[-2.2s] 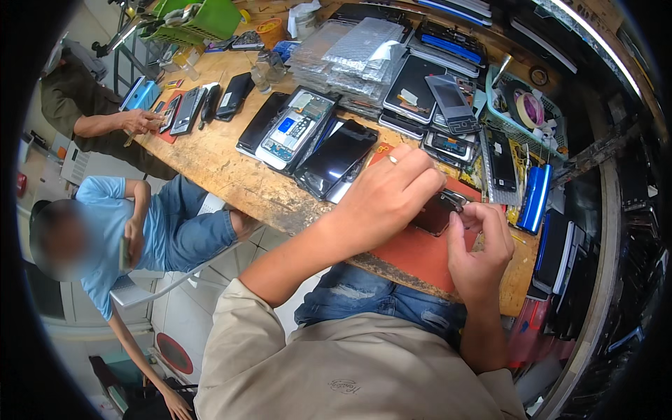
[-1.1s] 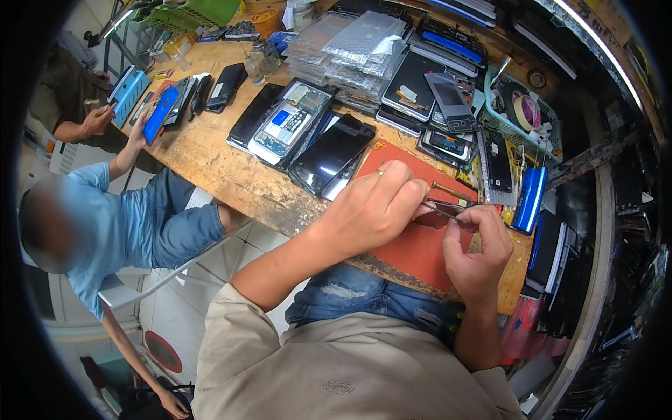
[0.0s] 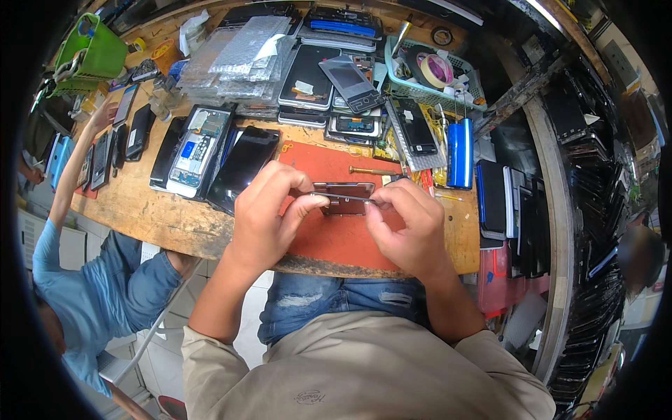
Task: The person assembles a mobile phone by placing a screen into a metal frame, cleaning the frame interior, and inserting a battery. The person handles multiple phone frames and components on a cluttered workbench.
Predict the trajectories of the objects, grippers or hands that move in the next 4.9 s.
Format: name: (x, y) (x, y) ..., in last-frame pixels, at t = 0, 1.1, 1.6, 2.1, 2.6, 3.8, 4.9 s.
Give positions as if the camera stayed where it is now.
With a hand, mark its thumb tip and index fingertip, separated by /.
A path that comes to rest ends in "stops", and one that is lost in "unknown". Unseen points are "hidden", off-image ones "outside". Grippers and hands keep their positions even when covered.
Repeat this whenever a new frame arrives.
black phone screen panel: (342, 197) (377, 205) (396, 213) (402, 210) (373, 217) (329, 222) (329, 224)
thin rectangular phone bezel frame: (343, 195) (379, 198) (400, 214) (407, 211) (379, 219) (322, 243) (321, 249)
left hand: (322, 201)/(304, 188) (343, 210)/(337, 201) (352, 226)/(347, 213) (352, 226)/(343, 214) (336, 220)/(329, 208) (306, 220)/(305, 215) (304, 226)/(308, 216)
right hand: (371, 208)/(377, 201) (391, 216)/(396, 215) (410, 219)/(410, 212) (419, 215)/(421, 216) (385, 217)/(389, 215) (365, 237)/(367, 229) (366, 238)/(368, 232)

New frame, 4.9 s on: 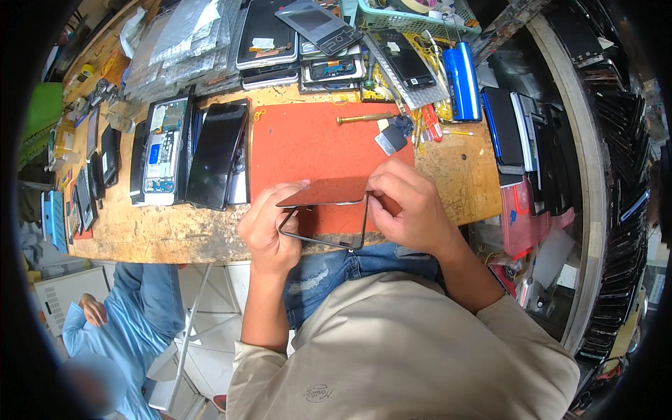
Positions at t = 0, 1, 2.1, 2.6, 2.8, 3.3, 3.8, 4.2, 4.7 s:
black phone screen panel: (326, 192) (339, 187) (349, 208) (348, 171) (349, 162) (385, 125) (393, 131) (424, 116) (376, 120)
thin rectangular phone bezel frame: (323, 223) (335, 220) (330, 247) (340, 218) (336, 219) (335, 231) (336, 242) (291, 223) (282, 224)
left hand: (296, 204)/(300, 188) (309, 194)/(308, 184) (314, 208)/(313, 183) (315, 193)/(311, 188) (316, 193)/(312, 189) (323, 190)/(316, 184) (334, 206)/(327, 208) (294, 188)/(283, 185) (272, 185)/(270, 172)
right hand: (372, 198)/(373, 191) (374, 197)/(373, 189) (374, 207)/(359, 183) (363, 185)/(365, 177) (366, 180)/(375, 180) (402, 139)/(391, 143) (417, 134)/(404, 128) (441, 123)/(427, 115) (402, 150)/(396, 137)

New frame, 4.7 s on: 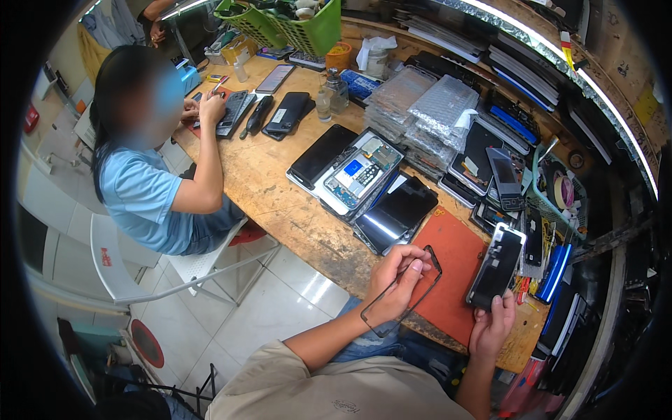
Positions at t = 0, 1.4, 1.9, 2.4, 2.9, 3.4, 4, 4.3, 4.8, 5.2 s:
black phone screen panel: (497, 267) (497, 271) (506, 268) (504, 267) (515, 266) (504, 267) (500, 267) stops
thin rectangular phone bezel frame: (402, 292) (408, 289) (414, 289) (417, 294) (416, 295) (412, 294) stops
left hand: (419, 263)/(422, 254) (427, 266)/(429, 257) (431, 268)/(434, 257) (436, 271)/(438, 259) (434, 273)/(439, 261) (431, 272)/(436, 261) (432, 272)/(436, 261) (432, 273)/(436, 262) (428, 269)/(434, 261) (428, 269)/(433, 259)
right hand: (499, 295)/(500, 285) (513, 295)/(508, 287) (518, 293)/(514, 284) (515, 288)/(511, 283) (521, 298)/(521, 283) (515, 296)/(513, 285) (512, 294)/(508, 283) stops

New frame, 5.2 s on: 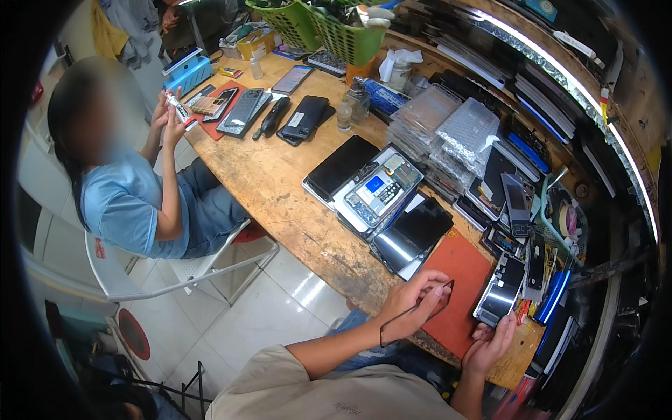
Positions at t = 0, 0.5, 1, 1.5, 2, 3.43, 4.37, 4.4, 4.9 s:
black phone screen panel: (501, 290) (499, 291) (498, 291) (497, 291) (497, 292) (495, 301) (492, 299) (488, 296) (485, 284)
thin rectangular phone bezel frame: (417, 313) (419, 312) (426, 313) (423, 314) (427, 314) (468, 304) stops
left hand: (438, 288)/(442, 279) (440, 289)/(443, 281) (434, 282)/(439, 272) (438, 286)/(440, 274) (438, 288)/(443, 277) (238, 125)/(248, 128) (466, 331)/(469, 317) (464, 328)/(466, 314) (455, 323)/(458, 303)
right hand: (509, 318)/(508, 305) (509, 321)/(507, 306) (507, 321)/(506, 306) (508, 322)/(506, 306) (506, 322)/(506, 306) (499, 333)/(499, 314) (483, 334)/(484, 321) (482, 334)/(482, 322) (472, 332)/(470, 325)

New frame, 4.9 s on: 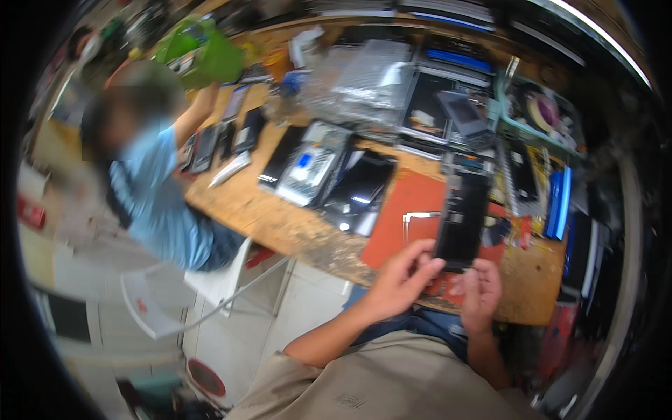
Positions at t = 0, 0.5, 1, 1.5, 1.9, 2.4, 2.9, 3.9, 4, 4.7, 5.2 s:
black phone screen panel: (463, 215) (442, 221) (392, 168) (357, 60) (368, 70) stops
thin rectangular phone bezel frame: (422, 239) (422, 239) (435, 253) (431, 254) (433, 253) (437, 257) (435, 257) (432, 246) (432, 243) (436, 227) (409, 276)
left hand: (438, 266)/(438, 244) (421, 265)/(420, 247) (366, 209)/(373, 201) (333, 79)/(330, 72) (330, 109)/(327, 98) (414, 218)/(414, 209) (396, 219)/(392, 217) (363, 213)/(373, 208) (365, 215)/(376, 210) (373, 307)/(380, 317) (388, 297)/(398, 288)
right hand: (467, 272)/(464, 265) (447, 276)/(447, 272) (447, 277)/(447, 269) (446, 276)/(447, 270) (444, 280)/(445, 272) (442, 282)/(446, 273) (447, 274)/(457, 264) (470, 269)/(466, 272) (473, 270)/(468, 272) (476, 260)/(476, 254) (422, 307)/(426, 303)

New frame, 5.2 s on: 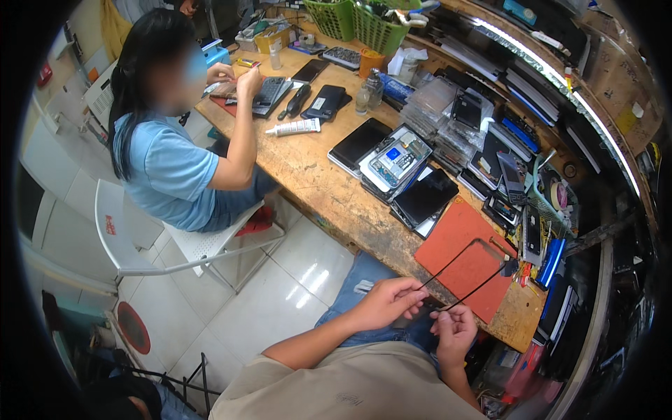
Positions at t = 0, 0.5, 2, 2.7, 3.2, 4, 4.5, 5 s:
thin rectangular phone bezel frame: (465, 275) (454, 292) (495, 295) (510, 358) (488, 370) (469, 380) stops
left hand: (419, 298)/(425, 293) (414, 311)/(419, 301) (475, 276)/(478, 269) (494, 368)/(500, 360) (453, 388)/(453, 387) (455, 383)/(453, 382) stops
right hand: (442, 313)/(444, 311) (416, 319)/(418, 315) (495, 340)/(483, 341) (491, 391)/(489, 392) outside outside outside outside

